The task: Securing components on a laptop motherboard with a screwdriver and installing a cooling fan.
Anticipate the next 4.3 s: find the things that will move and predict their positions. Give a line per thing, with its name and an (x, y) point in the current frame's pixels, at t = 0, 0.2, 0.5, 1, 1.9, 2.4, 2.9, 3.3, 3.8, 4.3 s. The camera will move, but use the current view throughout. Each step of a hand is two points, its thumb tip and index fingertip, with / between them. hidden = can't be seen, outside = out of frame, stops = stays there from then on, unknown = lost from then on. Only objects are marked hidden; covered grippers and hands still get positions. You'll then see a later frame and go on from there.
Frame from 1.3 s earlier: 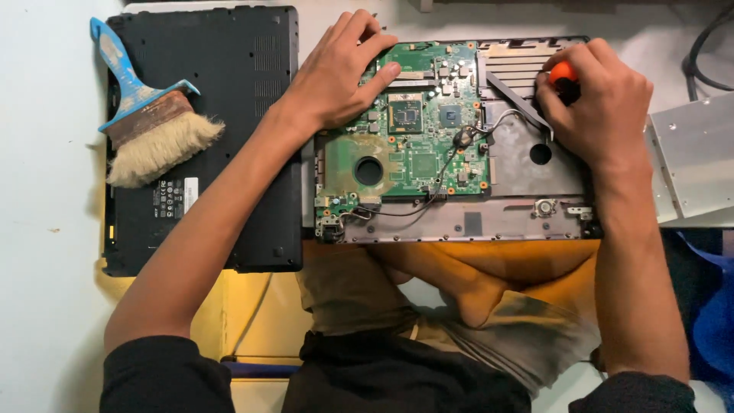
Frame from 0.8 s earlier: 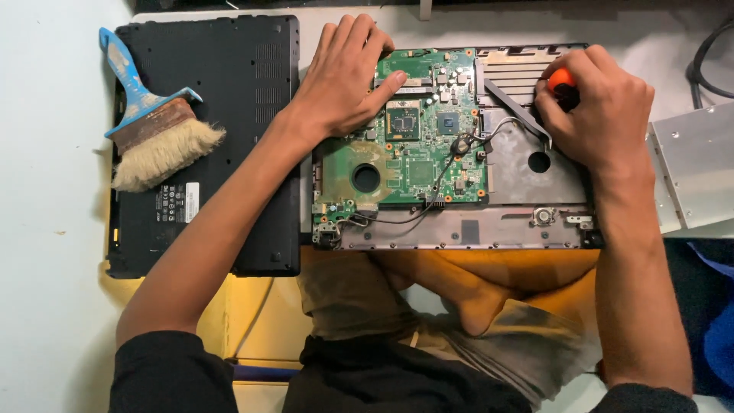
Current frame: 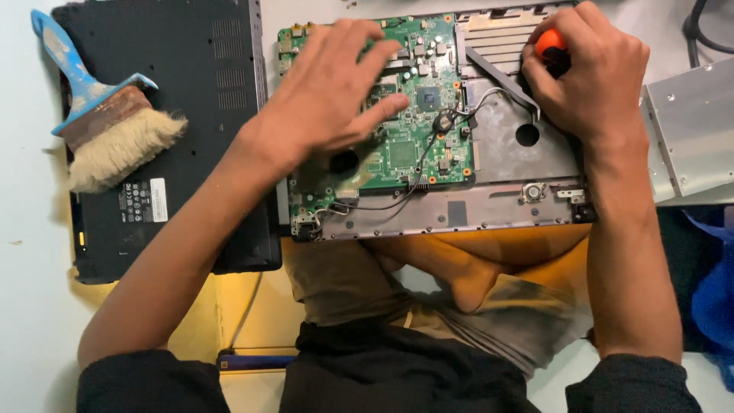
orange and black screwdriver: (553, 49) (553, 47) (555, 45) (549, 47) (564, 40) (586, 55) (575, 68) (565, 52) outside outside
left hand: (407, 102)/(394, 46) (403, 181)/(414, 108) (364, 190)/(380, 132) (370, 186)/(364, 105) (376, 187)/(375, 148) (237, 264)/(232, 258) (268, 260)/(268, 249) (288, 323)/(291, 337) (389, 51)/(387, 31) (395, 39)/(386, 22)
right hand: (532, 49)/(544, 46) (535, 51)/(543, 46) (535, 46)/(545, 42) (528, 51)/(543, 42) (535, 40)/(542, 35) (553, 57)/(556, 48) (547, 64)/(552, 59) (541, 53)/(548, 30) (376, 11)/outside outside

